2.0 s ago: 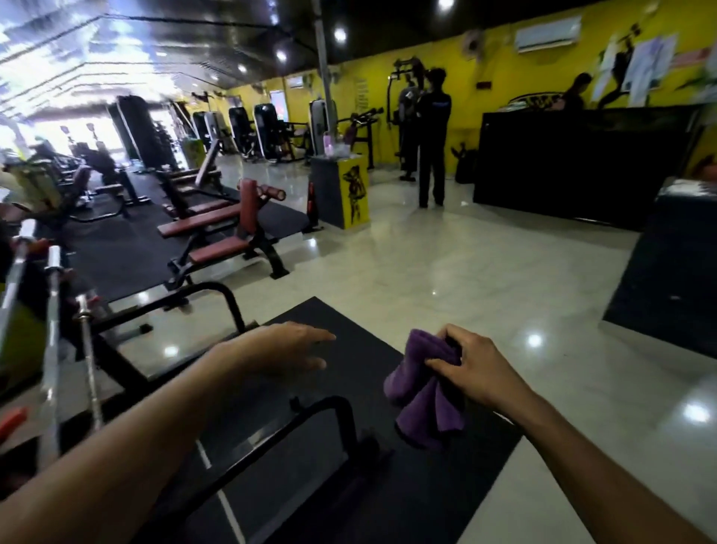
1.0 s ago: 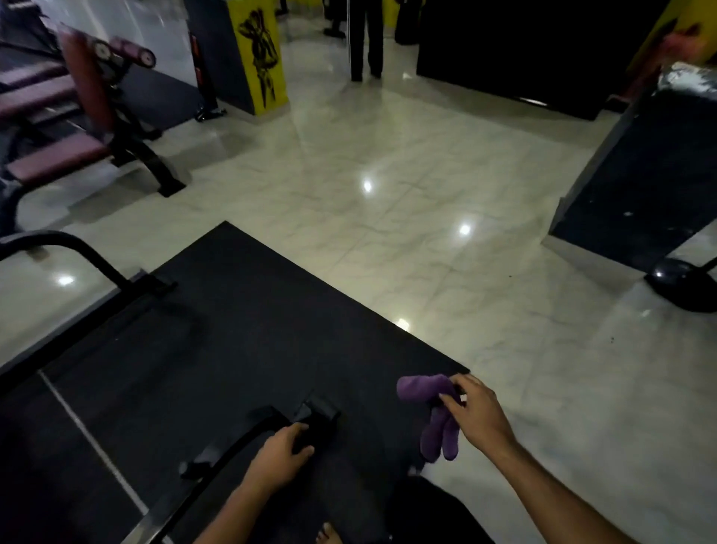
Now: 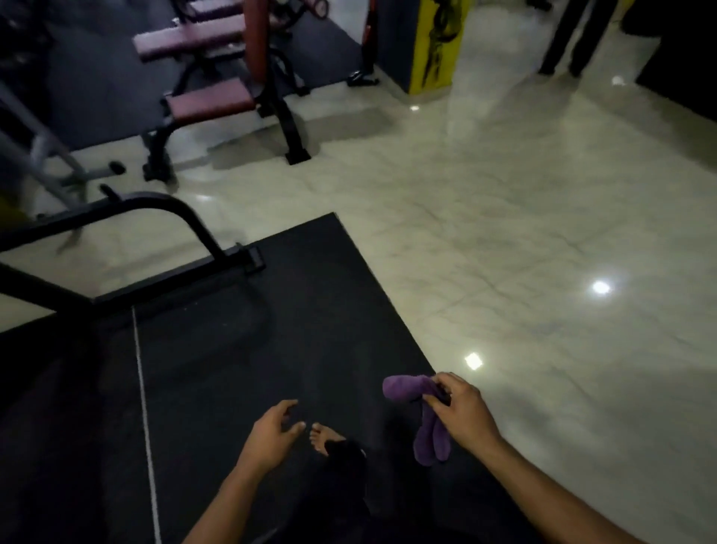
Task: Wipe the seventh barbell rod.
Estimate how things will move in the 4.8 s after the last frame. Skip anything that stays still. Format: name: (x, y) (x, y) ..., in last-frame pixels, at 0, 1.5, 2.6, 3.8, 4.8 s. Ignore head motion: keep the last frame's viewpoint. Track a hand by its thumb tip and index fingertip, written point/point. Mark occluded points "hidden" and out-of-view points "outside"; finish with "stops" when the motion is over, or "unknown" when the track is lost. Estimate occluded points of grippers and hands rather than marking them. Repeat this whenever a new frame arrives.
purple cleaning cloth: (423, 413) outside outside outside outside
left hand: (303, 425)/(297, 403) outside outside outside outside
right hand: (427, 400)/(426, 394) (6, 146)/outside outside outside outside

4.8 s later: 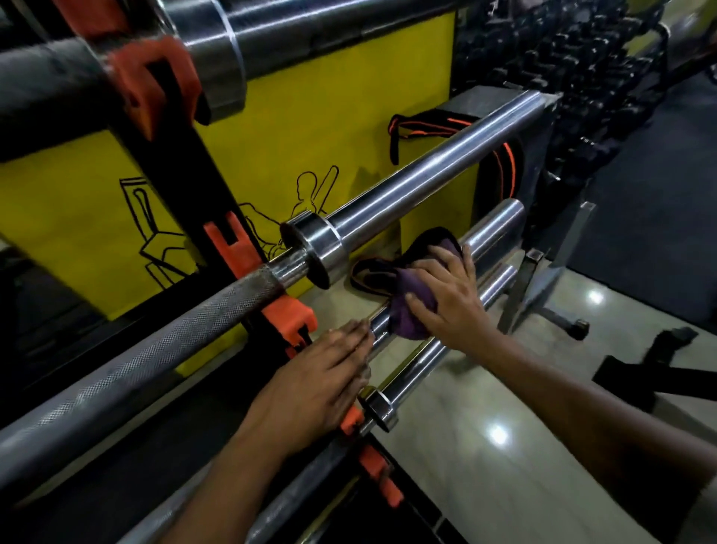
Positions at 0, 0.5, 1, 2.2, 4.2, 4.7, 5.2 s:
purple cleaning cloth: (419, 289) (436, 275) (432, 286) (381, 332) (537, 424) (528, 316) (525, 274)
left hand: (365, 374)/(370, 333) (364, 374)/(368, 332) (325, 408)/(335, 360) (326, 407)/(336, 357) (510, 398)/(526, 371) (440, 307)/(443, 256) (456, 276)/(467, 237)
right hand: (408, 293)/(404, 277) (437, 269)/(433, 251) (424, 274)/(421, 257) (336, 315)/(356, 310) unknown

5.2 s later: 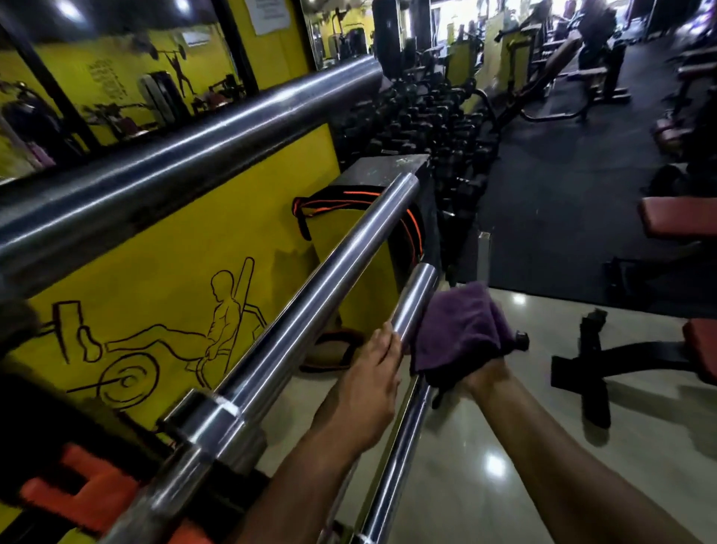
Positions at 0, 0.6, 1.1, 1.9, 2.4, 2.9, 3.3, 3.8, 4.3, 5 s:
purple cleaning cloth: (460, 333) (425, 316) (419, 335) (407, 348) (397, 358) (386, 372) (389, 368) (373, 397) outside outside
left hand: (397, 365)/(394, 321) (394, 364)/(399, 324) (390, 367)/(395, 323) (329, 458)/(351, 385) (340, 489)/(349, 422) (343, 519)/(346, 457) outside outside outside outside
right hand: (461, 318)/(444, 316) (405, 303)/(391, 303) (421, 309)/(400, 323) unknown

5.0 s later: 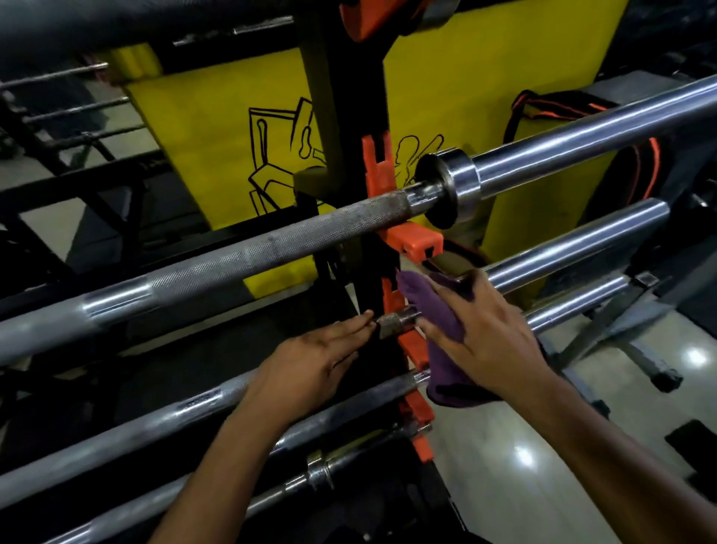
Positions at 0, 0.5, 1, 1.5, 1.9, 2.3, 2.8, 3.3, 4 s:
purple cleaning cloth: (445, 339) (441, 368) (458, 408) (429, 375) (456, 412) (421, 404) (279, 378) (288, 387) (244, 405)
left hand: (356, 356)/(376, 323) (356, 354)/(376, 320) (355, 353)/(376, 321) (354, 355)/(375, 322) (345, 362)/(370, 326) (245, 401)/(264, 361) (122, 463)/(154, 418) (109, 464)/(147, 418) (136, 454)/(148, 416)
right hand: (425, 325)/(434, 279) (449, 325)/(432, 332) (470, 344)/(460, 376) (400, 336)/(399, 289) (410, 359)/(409, 329) (413, 361)/(426, 315) (258, 372)/(278, 344) (273, 364)/(292, 345) (216, 391)/(244, 368)

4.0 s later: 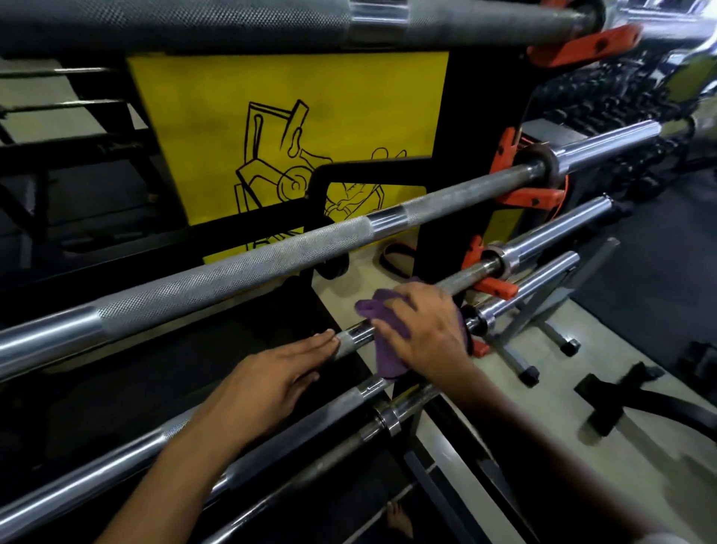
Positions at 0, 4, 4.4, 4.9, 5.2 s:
purple cleaning cloth: (399, 329) (435, 345) (386, 311) (382, 344) (375, 344)
left hand: (313, 376)/(338, 336) (323, 368)/(341, 331) (321, 360)/(300, 335) (308, 356)/(282, 333) (310, 354)/(279, 336)
right hand: (377, 318)/(388, 303) (446, 315)/(437, 329) (384, 315)/(372, 279) (339, 350)/(345, 331) (334, 322)/(341, 327)

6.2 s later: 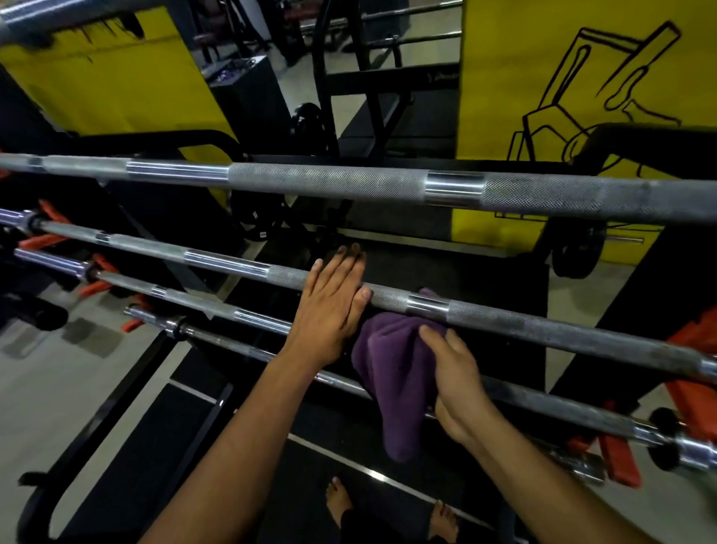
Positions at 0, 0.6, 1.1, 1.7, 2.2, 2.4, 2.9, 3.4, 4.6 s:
purple cleaning cloth: (398, 370) (401, 392) (367, 288) (310, 283) (274, 279) (290, 284) (294, 286) (227, 268) (151, 228)
left hand: (361, 286)/(358, 256) (353, 290)/(352, 256) (200, 247)/(181, 238) (197, 247)/(176, 237) (196, 247)/(177, 238) (197, 249)/(178, 239) (199, 248)/(178, 236) (154, 245)/(150, 228) (153, 259)/(173, 238)
right hand: (415, 329)/(409, 318) (400, 336)/(388, 329) (336, 300)/(318, 267) (319, 293)/(283, 281) (278, 292)/(259, 276) (302, 295)/(272, 289) (308, 290)/(275, 281) (242, 278)/(212, 260) (151, 240)/(141, 207)

